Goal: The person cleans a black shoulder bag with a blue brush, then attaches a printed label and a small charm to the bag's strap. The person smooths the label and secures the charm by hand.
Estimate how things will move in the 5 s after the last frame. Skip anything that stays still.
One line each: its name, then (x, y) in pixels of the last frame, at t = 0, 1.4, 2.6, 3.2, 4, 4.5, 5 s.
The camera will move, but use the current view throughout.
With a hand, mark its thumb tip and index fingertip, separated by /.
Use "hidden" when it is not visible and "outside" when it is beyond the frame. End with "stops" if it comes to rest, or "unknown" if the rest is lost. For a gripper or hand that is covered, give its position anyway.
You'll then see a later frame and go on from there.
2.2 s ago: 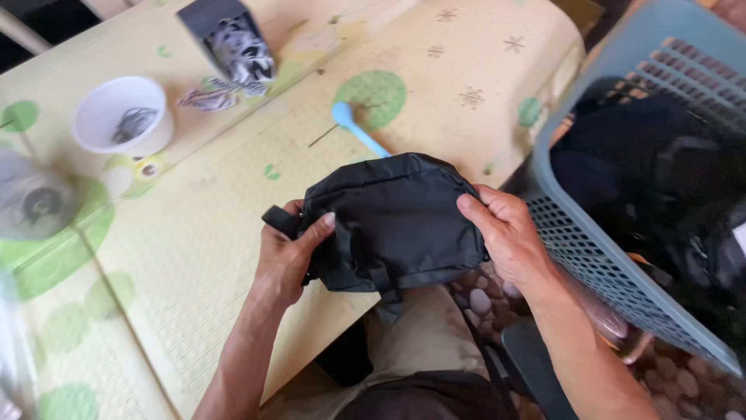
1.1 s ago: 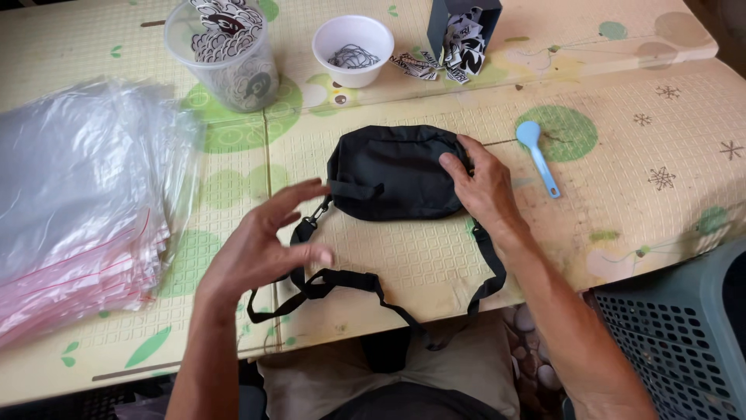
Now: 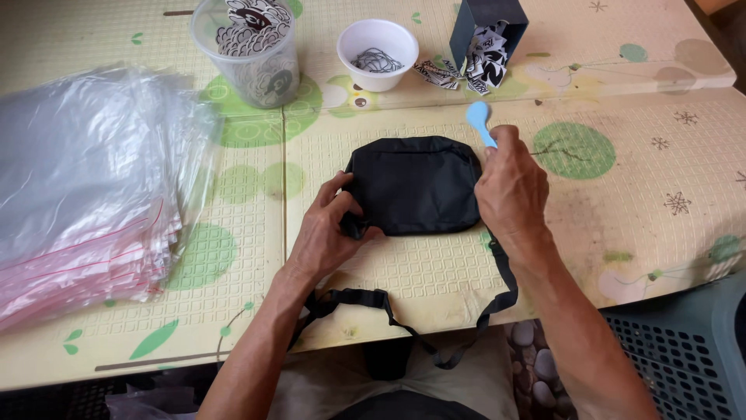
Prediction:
light blue brush: (486, 135) (482, 190) (422, 152) (433, 176) (473, 247) (477, 202) (460, 273)
left hand: (378, 233)/(358, 214) (379, 232)/(348, 207) (345, 200)/(338, 192) (346, 200)/(339, 193) (343, 202)/(345, 182) (357, 213)/(358, 195) (354, 212)/(353, 205)
right hand: (492, 151)/(492, 137) (491, 198)/(475, 190) (422, 165)/(409, 139) (451, 183)/(428, 171) (495, 249)/(464, 243) (486, 222)/(474, 192) (474, 290)/(452, 258)

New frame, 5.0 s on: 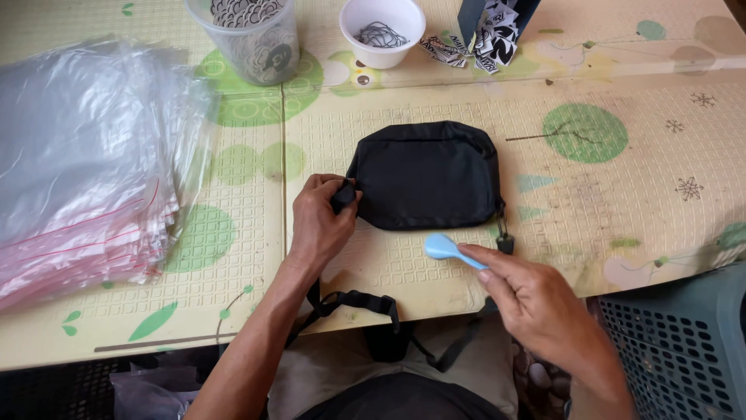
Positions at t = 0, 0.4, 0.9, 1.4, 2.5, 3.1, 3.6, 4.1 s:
light blue brush: (464, 258) (433, 236) (587, 242) (464, 245) (476, 209) (481, 178) stops
left hand: (356, 195)/(355, 188) (361, 202)/(359, 196) (409, 239)/(405, 207) (401, 190)/(376, 204) (391, 183)/(367, 151) (383, 187)/(360, 152) (380, 178)/(356, 162) (361, 168)/(361, 145)
right hand: (480, 276)/(458, 243) (442, 262)/(432, 226) (581, 269)/(595, 233) (471, 271)/(469, 237) (490, 237)/(471, 202) (490, 191)/(478, 166) stops

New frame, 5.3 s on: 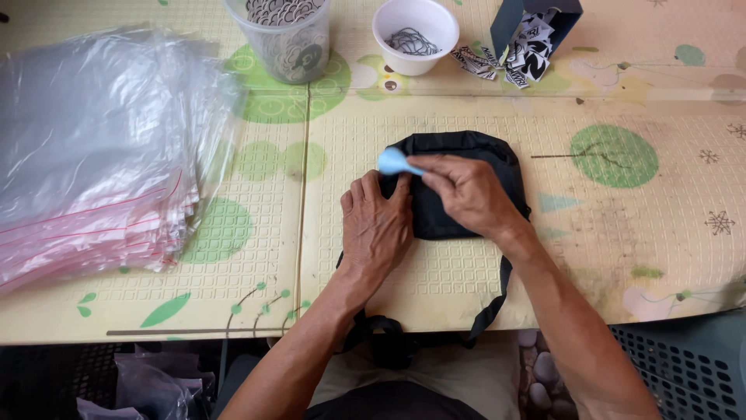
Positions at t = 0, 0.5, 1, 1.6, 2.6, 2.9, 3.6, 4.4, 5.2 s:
light blue brush: (415, 170) (563, 141) (504, 140) (567, 157) (509, 272) (499, 242) (611, 262) (567, 242) (581, 251)
left hand: (406, 201)/(406, 173) (455, 177)/(437, 140) (488, 166)/(497, 150) (493, 167)/(498, 155) (481, 170)/(494, 149) (485, 126)/(477, 120) (472, 221)/(466, 200) (514, 249)/(517, 216) (518, 251)/(514, 240)
right hand: (419, 174)/(403, 157) (570, 157)/(562, 131) (511, 147)/(497, 129) (578, 174)/(558, 149) (524, 290)/(504, 259) (501, 259)/(502, 229) (613, 284)/(618, 256) (579, 259)/(568, 231) (593, 274)/(582, 244)

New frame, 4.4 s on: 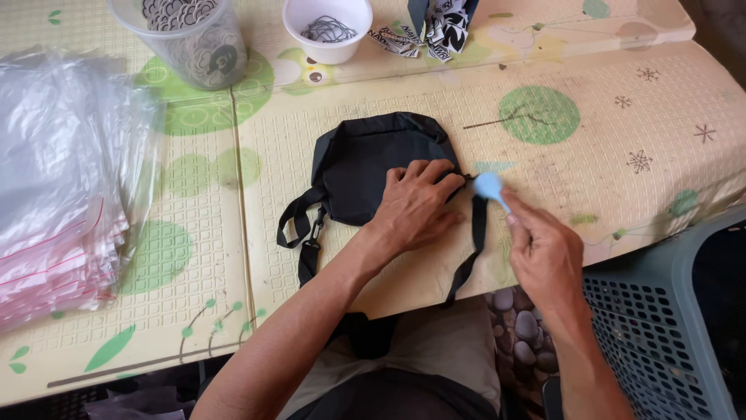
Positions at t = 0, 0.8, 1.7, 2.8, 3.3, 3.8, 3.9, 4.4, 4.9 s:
black shoulder bag: (386, 168) (389, 169) (388, 169) (387, 171) (386, 170) (386, 170) (385, 170) (380, 174) (367, 181)
light blue brush: (502, 204) (516, 210) (494, 211) (493, 211) (494, 206) (504, 210) (518, 202) (378, 242) (363, 234)
left hand: (460, 220)/(458, 187) (465, 222)/(458, 212) (465, 223)/(454, 199) (443, 200)/(451, 189) (440, 196)/(452, 186) (441, 197)/(452, 189) (455, 204)/(460, 192) (322, 253)/(299, 232) (298, 246)/(299, 244)
right hand: (516, 218)/(502, 194) (529, 230)/(515, 203) (504, 222)/(489, 201) (507, 233)/(498, 207) (501, 220)/(492, 197) (516, 229)/(507, 198) (527, 221)/(523, 194) (388, 257)/(375, 228) (372, 248)/(361, 222)

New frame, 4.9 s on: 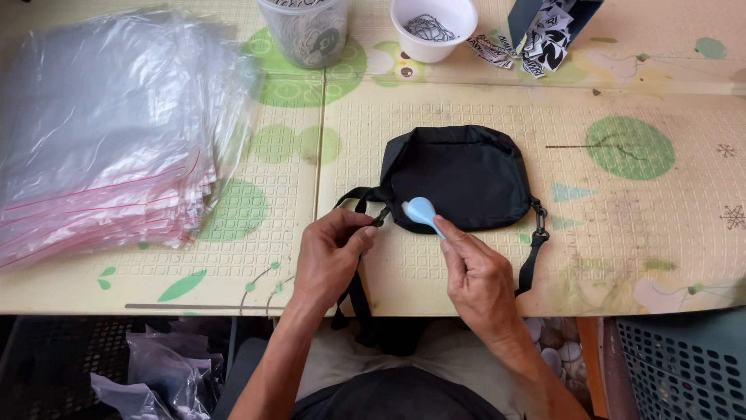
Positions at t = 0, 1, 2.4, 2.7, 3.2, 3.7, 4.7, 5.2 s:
light blue brush: (438, 230) (402, 244) (379, 254) (383, 254) (407, 261) (449, 230) (413, 261) (426, 230)
left hand: (373, 228)/(373, 227) (367, 250)/(358, 243) (346, 244)/(348, 238) (349, 243)/(350, 239) (357, 242)/(353, 241) (375, 247)/(374, 242) (378, 247)/(362, 242) (375, 247)/(363, 242)
right hand: (444, 245)/(438, 217) (411, 261)/(400, 232) (390, 269)/(378, 242) (393, 272)/(381, 243) (414, 279)/(406, 246) (461, 248)/(454, 220) (424, 280)/(410, 251) (436, 250)/(425, 221)

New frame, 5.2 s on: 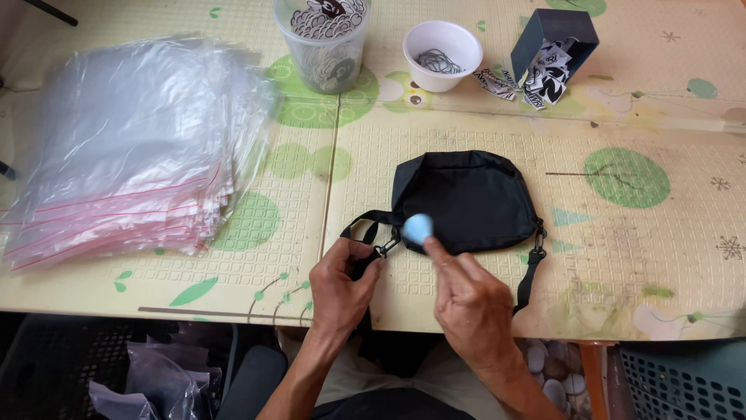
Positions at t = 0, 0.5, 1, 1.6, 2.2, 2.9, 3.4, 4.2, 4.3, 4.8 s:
black shoulder bag: (463, 202) (466, 201) (462, 201) (462, 204) (530, 160) (415, 204) (414, 200) (446, 206) stops
light blue brush: (430, 245) (570, 232) (518, 216) (611, 226) (610, 227) (538, 212) (509, 191) (527, 177) (486, 183) (417, 168)
left hand: (381, 260)/(370, 255) (444, 245)/(439, 220) (478, 249)/(469, 228) (550, 237)/(542, 199) (600, 191)/(600, 157) (349, 221)/(349, 194) (338, 217)/(348, 197) (389, 224)/(383, 209) (391, 234)/(380, 211) (406, 249)/(380, 212)
right hand: (440, 265)/(430, 236) (571, 247)/(580, 220) (523, 230)/(514, 208) (611, 245)/(615, 218) (612, 245)/(621, 226) (542, 234)/(545, 211) (486, 198)/(478, 203) (522, 189)/(530, 193) (492, 194)/(491, 178) (425, 180)/(412, 154)

